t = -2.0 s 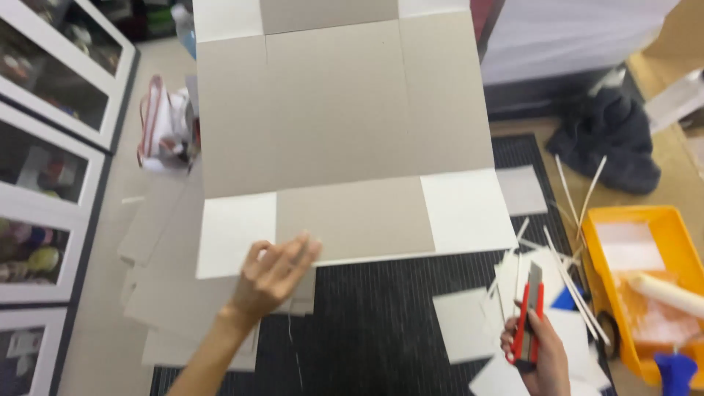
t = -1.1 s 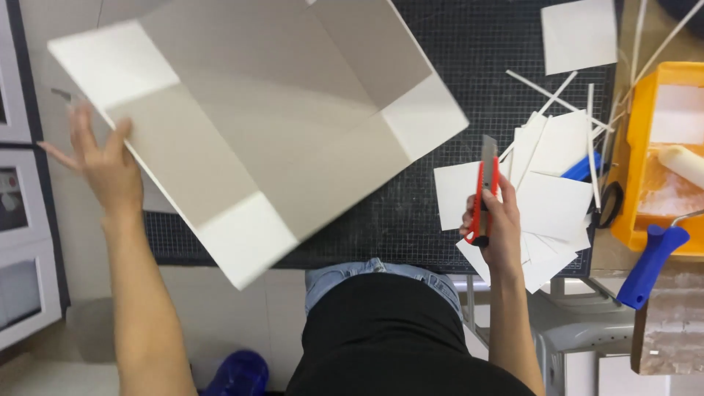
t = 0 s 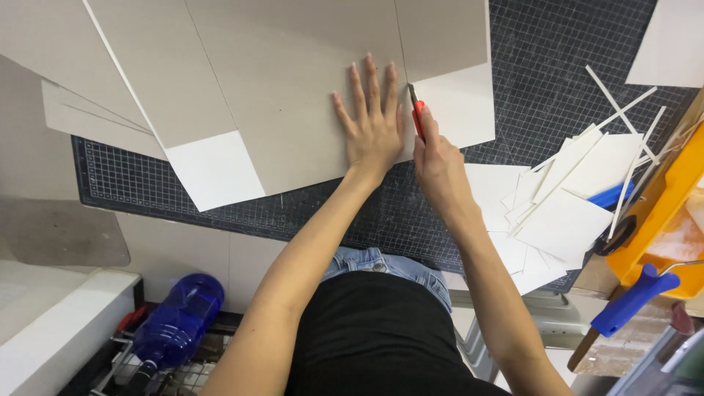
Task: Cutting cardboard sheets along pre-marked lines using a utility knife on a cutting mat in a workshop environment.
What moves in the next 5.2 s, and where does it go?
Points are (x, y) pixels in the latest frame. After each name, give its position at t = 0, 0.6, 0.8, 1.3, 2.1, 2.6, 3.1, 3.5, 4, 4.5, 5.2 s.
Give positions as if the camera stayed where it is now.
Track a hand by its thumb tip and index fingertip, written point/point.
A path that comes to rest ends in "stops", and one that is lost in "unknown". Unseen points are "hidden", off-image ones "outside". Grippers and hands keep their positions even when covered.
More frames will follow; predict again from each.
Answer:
large grey scored cardboard sheet: (303, 55) (303, 55) (303, 55) (303, 55) (393, 91) (403, 97) (403, 97) (403, 97) (403, 97) (394, 90) (343, 97)
red utility knife: (418, 114) (423, 146) (428, 171) (487, 227) (392, 165) (385, 149) (384, 142) (401, 168) (460, 219) (479, 185) (455, 162)
left hand: (406, 103)/(393, 65) (400, 101)/(390, 63) (400, 101)/(391, 63) (228, 99)/(201, 87) (334, 135)/(283, 99) (376, 154)/(363, 80) (370, 155)/(359, 83) (369, 154)/(358, 83) (353, 115)/(313, 79) (306, 147)/(293, 134) (382, 203)/(394, 219)
right hand: (418, 143)/(423, 106) (425, 174)/(428, 141) (428, 197)/(433, 165) (483, 226)/(492, 197) (393, 190)/(390, 157) (395, 176)/(386, 145) (403, 175)/(380, 139) (417, 200)/(401, 169) (456, 219)/(449, 192) (476, 191)/(482, 159) (448, 175)/(460, 145)

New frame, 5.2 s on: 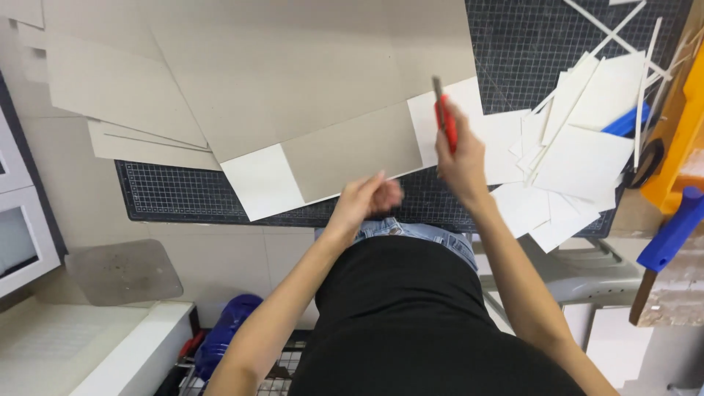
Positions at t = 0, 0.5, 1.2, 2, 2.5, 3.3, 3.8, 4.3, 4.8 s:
large grey scored cardboard sheet: (313, 61) (318, 80) (318, 80) (318, 80) (318, 80) (318, 80) (297, 63) (376, 79) (375, 100)
red utility knife: (444, 118) (421, 130) (433, 174) (422, 130) (419, 120) (473, 184) (536, 182) (405, 148) (385, 135)
white paper square: (445, 121) (445, 121) (445, 121) (445, 121) (445, 121) (458, 157) (504, 141) stops
left hand: (382, 170)/(397, 185) (402, 118)/(389, 86) (402, 118)/(389, 85) (402, 118)/(388, 86) (401, 116)/(388, 85) (392, 120)/(388, 87) (231, 143)/(216, 156) (339, 147)/(285, 127) (384, 152)/(360, 88)
right hand: (440, 132)/(445, 100) (423, 154)/(422, 122) (440, 205)/(433, 171) (423, 152)/(426, 121) (423, 148)/(420, 117) (466, 196)/(459, 169) (533, 181)/(550, 155) (407, 171)/(403, 138) (396, 163)/(386, 135)

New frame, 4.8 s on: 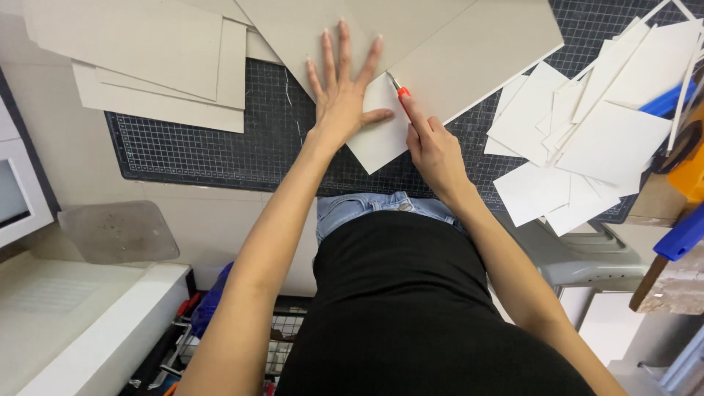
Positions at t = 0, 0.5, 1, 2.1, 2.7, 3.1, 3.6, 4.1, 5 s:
large grey scored cardboard sheet: (401, 27) (401, 27) (401, 27) (319, 39) (330, 44) (330, 44) (330, 44) (320, 9) outside
red utility knife: (404, 97) (405, 92) (432, 139) (500, 54) (435, 106) (434, 96) (445, 166) (555, 134) outside
white paper square: (381, 130) (381, 130) (381, 130) (453, 114) (471, 89) (471, 89) (471, 89) (530, 88) (573, 67)
left hand: (398, 118)/(378, 40) (394, 118)/(378, 40) (393, 116)/(375, 42) (366, 158)/(369, 162) (415, 89)/(405, 52) (413, 86)/(404, 49) (413, 86)/(404, 50) (448, 36)/outside (480, 16)/outside
right hand: (412, 129)/(405, 97) (424, 127)/(399, 90) (448, 172)/(431, 140) (497, 77)/(501, 31) (433, 129)/(439, 94) (436, 126)/(435, 88) (450, 188)/(446, 154) (554, 140)/(555, 108) outside

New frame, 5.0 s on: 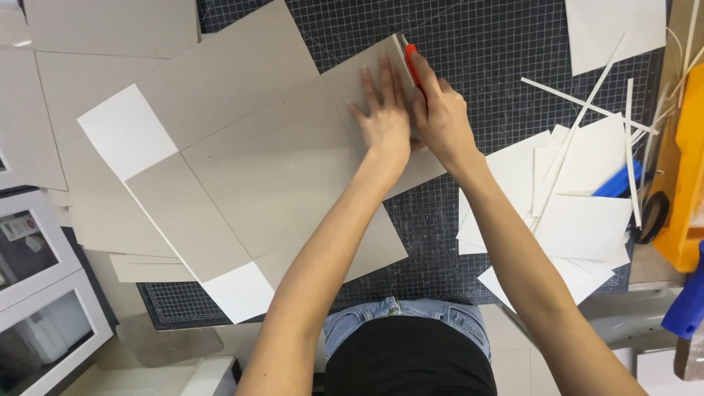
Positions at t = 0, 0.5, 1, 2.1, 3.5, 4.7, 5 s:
red utility knife: (411, 63) (408, 64) (422, 102) (457, 189) (417, 96) (434, 160) (459, 211)
thin white paper strip: hidden hidden hidden (417, 129) (417, 129) (417, 129) (433, 188)
left hand: (422, 147)/(395, 65) (425, 149)/(395, 67) (427, 149)/(396, 66) (430, 149)/(395, 70) (406, 110)/(390, 80) stops
right hand: (416, 90)/(413, 53) (418, 85)/(406, 49) (436, 126)/(421, 92) (470, 214)/(457, 181) (423, 123)/(417, 85) (442, 191)/(435, 154) (469, 226)/(456, 189)

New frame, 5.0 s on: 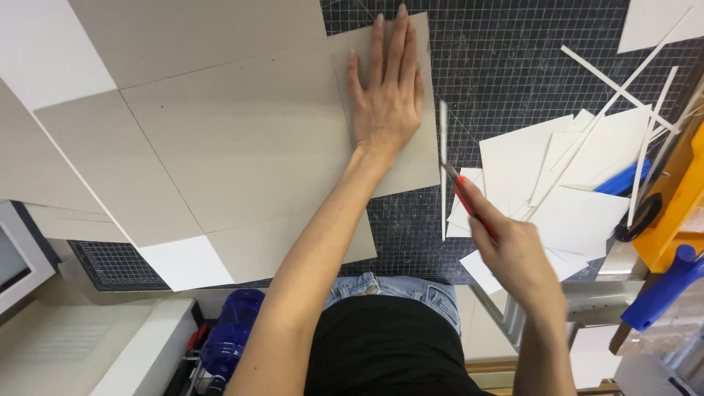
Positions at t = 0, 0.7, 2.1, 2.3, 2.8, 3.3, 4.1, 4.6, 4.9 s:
large grey scored cardboard sheet: (242, 134) (242, 134) (242, 134) (242, 134) (242, 134) (242, 134) (251, 300) outside outside
red utility knife: (466, 198) (598, 241) (359, 219) (352, 213) (360, 229) (403, 265) (442, 206) (395, 214) (385, 207)
white paper square: hidden hidden (334, 257) (334, 257) (334, 257) (334, 257) (417, 237) (420, 180) (420, 180)
thin white paper strip: (443, 171) (515, 183) stops
left hand: (418, 68)/(410, 22) (454, 182)/(477, 165) (359, 203)/(316, 162) (358, 205)/(317, 161) (351, 209)/(315, 164) (353, 204)/(318, 158) (322, 279)/(315, 270) (366, 199)/(352, 175) (369, 188)/(349, 163)
right hand: (475, 217)/(467, 173) (568, 247)/(589, 241) (375, 235)/(358, 217) (373, 232)/(353, 217) (384, 248)/(359, 232) (425, 282)/(400, 265) (439, 210)/(443, 176) (399, 227)/(396, 201) (389, 226)/(386, 200)

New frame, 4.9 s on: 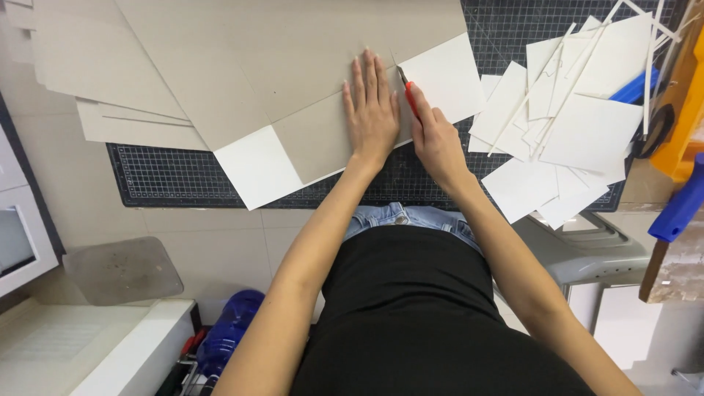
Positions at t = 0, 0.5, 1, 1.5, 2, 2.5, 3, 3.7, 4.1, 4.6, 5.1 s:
large grey scored cardboard sheet: (292, 55) (292, 55) (292, 55) (292, 55) (292, 55) (292, 55) (267, 45) (363, 46) (367, 61) stops
red utility knife: (410, 97) (406, 83) (428, 144) (423, 113) (414, 115) (458, 167) (561, 147) (402, 119) (381, 91) (381, 91) (420, 135)
white paper square: (444, 79) (444, 79) (444, 79) (444, 79) (444, 79) (448, 107) (516, 102) stops
left hand: (394, 91)/(378, 58) (393, 90)/(378, 57) (392, 89)/(377, 56) (392, 89)/(376, 55) (390, 89)/(376, 55) (392, 90)/(377, 57) (215, 130)/(191, 139) (344, 100)/(314, 60) (377, 103)/(349, 40) (373, 104)/(347, 44) (374, 100)/(347, 47)
right hand: (413, 120)/(412, 86) (418, 115)/(406, 81) (439, 176)/(428, 143) (427, 132)/(425, 99) (426, 145)/(417, 113) (458, 174)/(448, 143) (559, 145)/(579, 116) (407, 134)/(399, 102) (397, 119)/(383, 90) (403, 114)/(378, 87) (440, 160)/(416, 134)

